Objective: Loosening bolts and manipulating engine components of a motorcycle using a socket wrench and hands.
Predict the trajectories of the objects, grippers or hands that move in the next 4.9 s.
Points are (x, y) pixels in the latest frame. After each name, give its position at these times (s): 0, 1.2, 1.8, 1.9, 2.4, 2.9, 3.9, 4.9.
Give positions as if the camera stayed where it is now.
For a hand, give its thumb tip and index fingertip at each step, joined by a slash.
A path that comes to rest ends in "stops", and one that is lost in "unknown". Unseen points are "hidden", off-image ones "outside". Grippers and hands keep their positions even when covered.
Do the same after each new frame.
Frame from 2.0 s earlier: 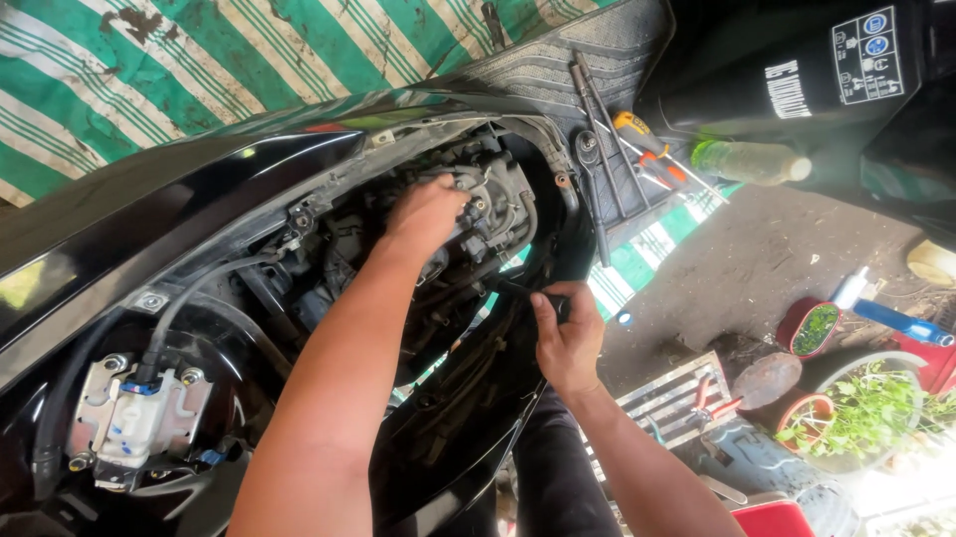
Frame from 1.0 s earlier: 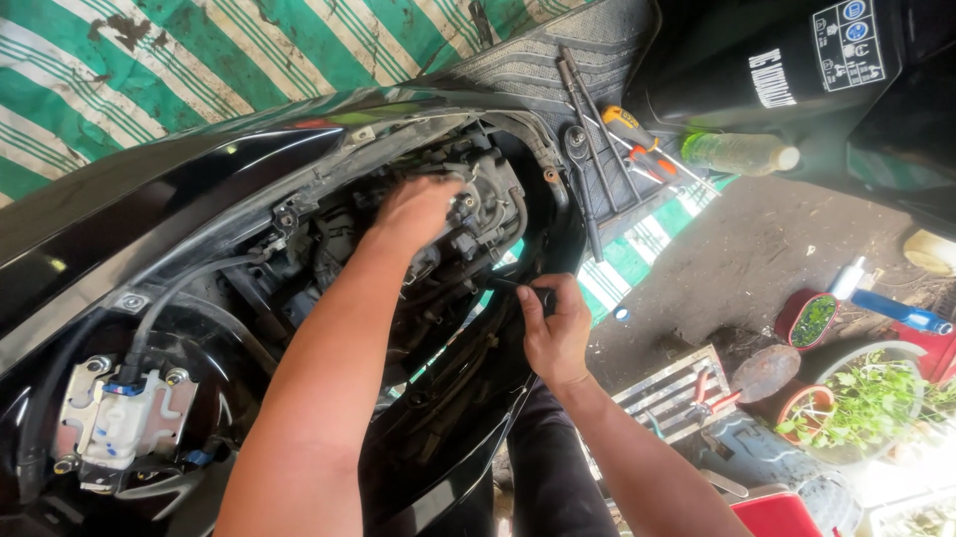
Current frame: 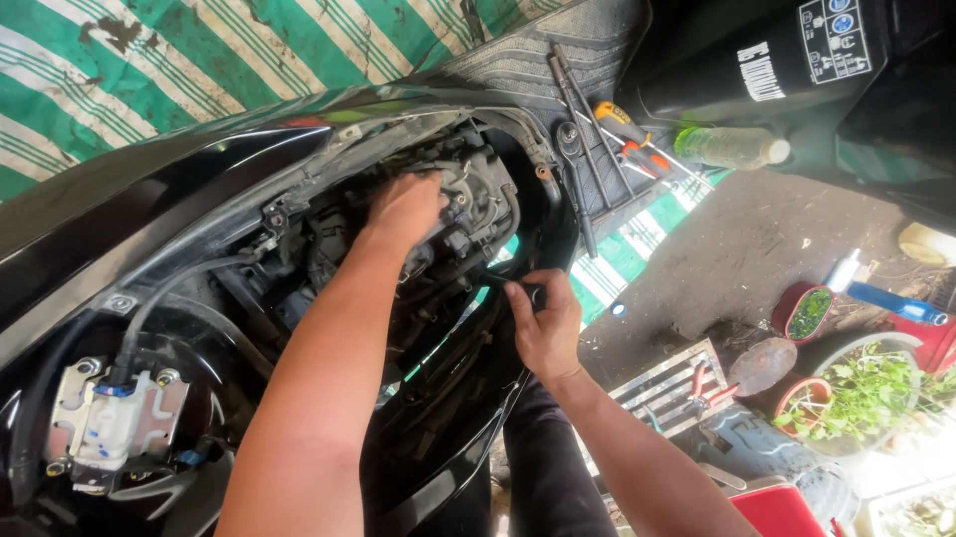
black socket wrench: (500, 282) (505, 284) (504, 283) (506, 283) (595, 240) (617, 185) hidden hidden
left hand: (442, 205)/(435, 200) (437, 211)/(446, 194) (435, 208)/(443, 198) (436, 209)/(443, 203) (434, 207)/(446, 208) (442, 206)/(453, 202) (394, 221)/(404, 212) (524, 274)/(511, 233)
right hand: (511, 286)/(526, 282) (508, 285)/(525, 282) (509, 284)/(524, 282) (508, 284)/(524, 282) (634, 262)/(636, 259) (626, 205)/(631, 197) (438, 200)/(441, 196) (621, 248)/(625, 243)

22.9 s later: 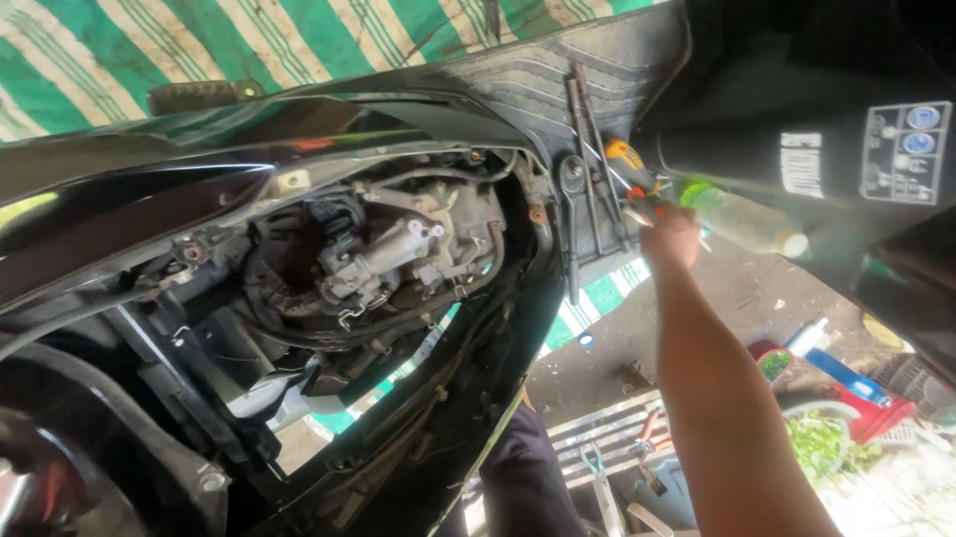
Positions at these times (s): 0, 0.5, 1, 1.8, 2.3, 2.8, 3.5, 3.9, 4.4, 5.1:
orange and black screwdriver: (639, 195) (657, 222) (723, 390) (182, 364) (204, 354) (233, 368) (341, 265) (281, 322) (295, 286) (264, 313)
right hand: (645, 228)/(659, 209) (666, 251)/(684, 244) (730, 382)/(766, 356) (126, 372)/(186, 350) (158, 365)/(203, 345) (214, 391)/(277, 364) (339, 260)/(359, 289) (281, 315)/(301, 349) (303, 310)/(327, 298) (248, 342)/(278, 297)

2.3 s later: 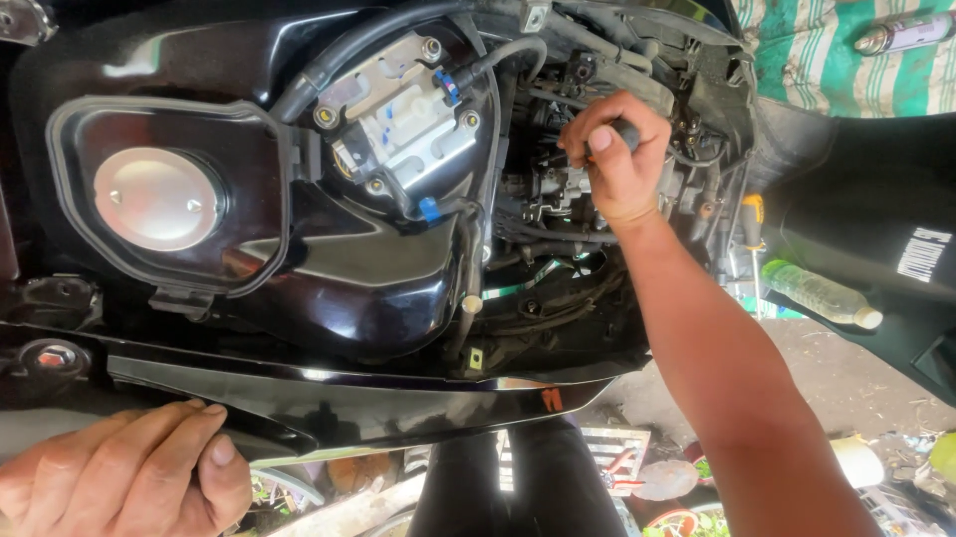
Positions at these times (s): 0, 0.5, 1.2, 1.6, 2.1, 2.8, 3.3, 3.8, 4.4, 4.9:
orange and black screwdriver: (608, 140) (588, 169) (568, 167) (568, 171) (585, 151) (598, 149) (590, 154) (596, 164) (595, 158) (604, 178)
left hand: (218, 433)/(214, 405) (212, 441)/(217, 406) (223, 429)/(223, 404) (223, 426)/(225, 402) (225, 432)/(225, 406) (214, 439)/(214, 408) (201, 445)/(198, 414) (205, 453)/(202, 416) (212, 438)/(210, 410) (212, 440)/(210, 408)
right hand: (594, 127)/(579, 140) (578, 175)/(606, 185) (561, 164)/(574, 191) (563, 167)/(573, 198) (585, 171)/(593, 174) (569, 165)/(610, 144) (559, 172)/(594, 141) (580, 174)/(602, 148) (591, 184)/(593, 153) (577, 183)/(618, 179)

